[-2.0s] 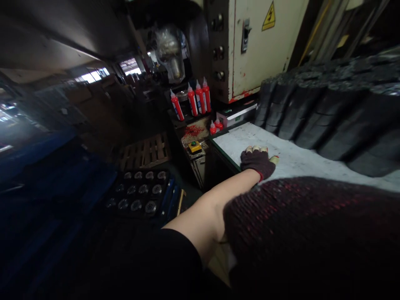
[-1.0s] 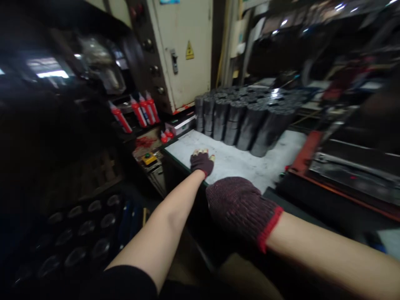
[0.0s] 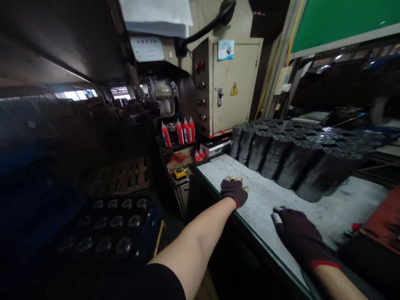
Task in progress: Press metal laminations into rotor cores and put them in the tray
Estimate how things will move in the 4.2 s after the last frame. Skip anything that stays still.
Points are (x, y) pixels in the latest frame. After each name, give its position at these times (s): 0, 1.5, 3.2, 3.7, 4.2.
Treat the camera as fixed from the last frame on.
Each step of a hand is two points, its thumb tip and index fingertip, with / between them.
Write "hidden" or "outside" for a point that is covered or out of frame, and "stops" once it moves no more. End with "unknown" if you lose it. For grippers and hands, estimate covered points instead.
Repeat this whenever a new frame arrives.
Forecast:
left hand: (247, 187)/(241, 179) (245, 187)/(241, 180) (246, 187)/(241, 180) (246, 189)/(241, 181) (249, 199)/(246, 188)

